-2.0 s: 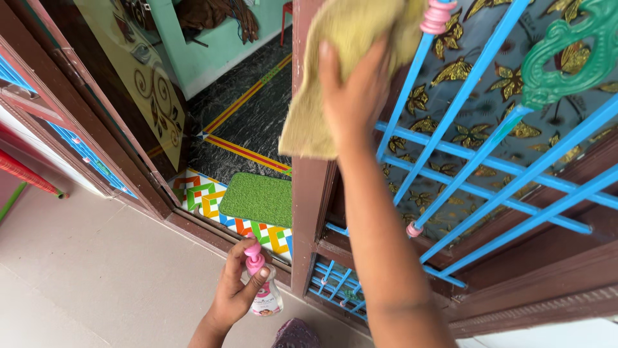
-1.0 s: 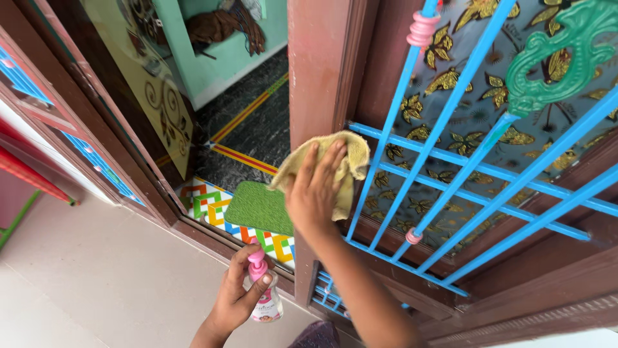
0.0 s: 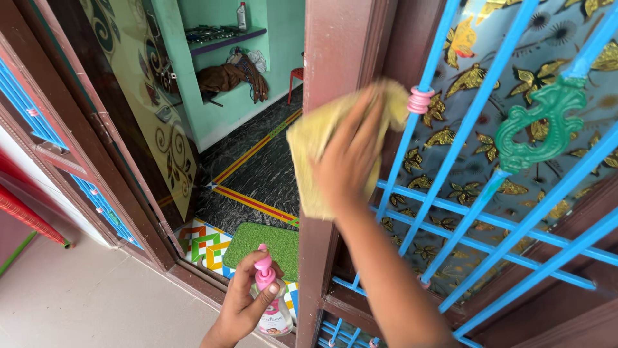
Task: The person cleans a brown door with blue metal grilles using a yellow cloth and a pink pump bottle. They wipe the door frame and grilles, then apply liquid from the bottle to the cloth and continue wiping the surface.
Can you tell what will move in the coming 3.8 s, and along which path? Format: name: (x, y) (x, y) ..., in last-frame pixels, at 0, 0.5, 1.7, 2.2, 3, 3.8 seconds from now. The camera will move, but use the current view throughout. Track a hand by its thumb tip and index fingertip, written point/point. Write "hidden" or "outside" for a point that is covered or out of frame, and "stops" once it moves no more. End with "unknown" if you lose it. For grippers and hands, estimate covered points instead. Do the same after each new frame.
yellow cloth: (340, 143) (356, 88) (358, 70) (335, 221) (333, 294) outside
clear bottle with pink pump: (271, 298) (276, 282) (281, 287) (282, 294) (292, 317) (406, 318)
left hand: (280, 287)/(270, 255) (284, 272)/(274, 240) (289, 276)/(278, 242) (286, 284)/(269, 245) (301, 316)/(286, 275) (410, 322)/(415, 312)
right hand: (305, 147)/(372, 95) (320, 89)/(364, 39) (315, 71)/(343, 6) (301, 231)/(312, 204) (327, 310)/(320, 292) outside

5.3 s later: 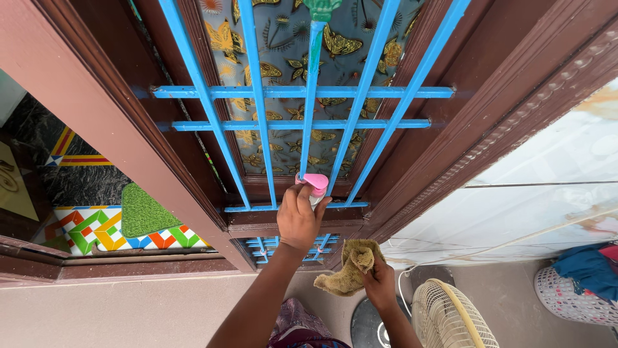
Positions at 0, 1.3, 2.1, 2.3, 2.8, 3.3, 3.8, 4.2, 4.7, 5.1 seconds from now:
yellow cloth: (351, 267) (344, 259) (338, 252) (338, 253) (336, 251) (337, 252) (337, 252) (322, 240) (170, 53) (106, 74)
clear bottle with pink pump: (312, 192) (317, 182) (314, 180) (314, 185) (322, 191) (316, 182) (314, 172) (305, 172) stops
left hand: (329, 196)/(309, 185) (321, 201)/(327, 179) (321, 199)/(323, 178) (321, 201)/(320, 180) (324, 206)/(311, 180) (317, 200)/(307, 180) (319, 205)/(311, 185) (290, 203)/(289, 192) (154, 143)/(54, 102) (159, 159)/(79, 103)
right hand: (362, 267)/(359, 254) (355, 257)/(352, 246) (348, 250)/(345, 241) (348, 250)/(346, 242) (345, 250)/(342, 240) (347, 251)/(344, 242) (346, 251)/(343, 242) (333, 240)/(331, 226) (177, 88)/(180, 45) (75, 107)/(63, 24)

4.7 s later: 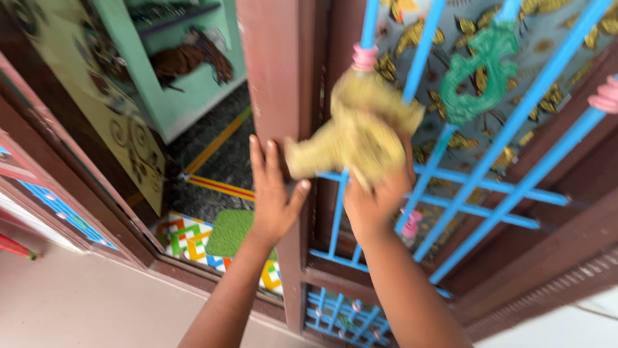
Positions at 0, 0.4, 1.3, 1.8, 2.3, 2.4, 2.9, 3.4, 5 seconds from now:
yellow cloth: (359, 133) (307, 135) (311, 138) outside outside outside outside outside hidden
left hand: (307, 183)/(268, 144) (298, 195)/(273, 146) (220, 110)/(215, 83) (253, 86)/(223, 33) (303, 89)/(250, 14) (304, 88)/(250, 13) (294, 27)/outside (296, 76)/outside (300, 71)/outside
right hand: (352, 154)/(369, 131) (276, 149)/(303, 107) (283, 155)/(303, 110) outside outside outside outside outside unknown

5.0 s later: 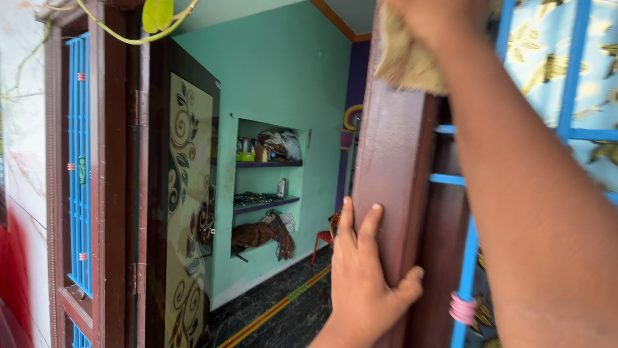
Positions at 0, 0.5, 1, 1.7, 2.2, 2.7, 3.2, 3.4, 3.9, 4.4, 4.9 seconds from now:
yellow cloth: hidden hidden (412, 68) (393, 80) (394, 111) (395, 143) (395, 177) (384, 225) (394, 201) (385, 306) (390, 314)
left hand: (415, 275)/(370, 206) (421, 290)/(376, 226) (412, 262)/(375, 205) (410, 265)/(368, 210) (409, 267)/(364, 215) (404, 263)/(339, 209) (388, 281)/(339, 229) (379, 296)/(337, 249) (369, 301)/(350, 273) (362, 310)/(353, 276) (362, 310)/(352, 272)

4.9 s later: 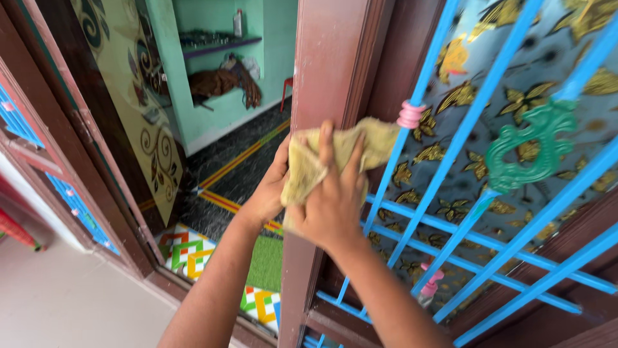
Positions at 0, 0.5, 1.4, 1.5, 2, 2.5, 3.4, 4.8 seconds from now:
yellow cloth: (330, 169) (326, 202) outside outside outside outside outside outside
clear bottle with pink pump: (427, 288) (427, 288) (427, 288) (427, 288) (427, 288) (429, 317) (426, 339) outside
left hand: (306, 168)/(300, 132) (297, 175)/(300, 143) (302, 264)/(288, 241) (324, 300)/(321, 281) (401, 321)/(397, 275) (415, 333)/(412, 290) outside/(398, 311) outside
right hand: (291, 186)/(301, 140) (279, 214)/(298, 174) outside outside (412, 337)/(449, 303) (414, 333)/(434, 309) outside/(427, 329) outside

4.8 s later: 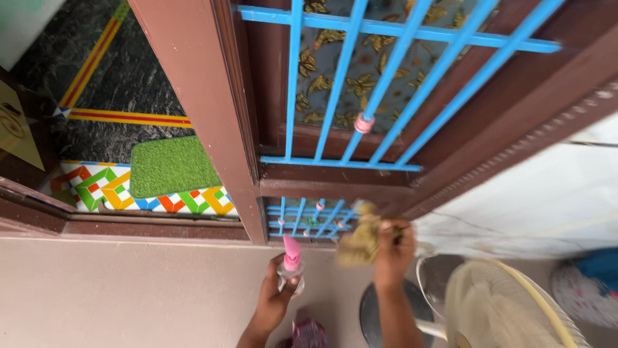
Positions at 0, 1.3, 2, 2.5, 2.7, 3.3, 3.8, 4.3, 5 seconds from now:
yellow cloth: (361, 238) (337, 204) (267, 190) (353, 210) (392, 215) (259, 194) (394, 220) (275, 199) (396, 219)
clear bottle with pink pump: (291, 269) (258, 239) (248, 235) (251, 239) (249, 236) (248, 235) (249, 235) (248, 238) (253, 240)
left hand: (297, 276)/(291, 255) (274, 245)/(255, 229) (262, 247)/(249, 224) (262, 244)/(250, 227) (260, 242)/(248, 225) (260, 242)/(250, 221) (260, 242)/(249, 225) (259, 245)/(247, 225) (264, 245)/(252, 228)
right hand: (379, 226)/(380, 225) (318, 203)/(326, 188) (243, 188)/(252, 178) (330, 213)/(345, 193) (369, 216)/(387, 196) (258, 208)/(245, 198) (369, 221)/(381, 203) (260, 210)/(257, 191) (384, 215)/(391, 201)

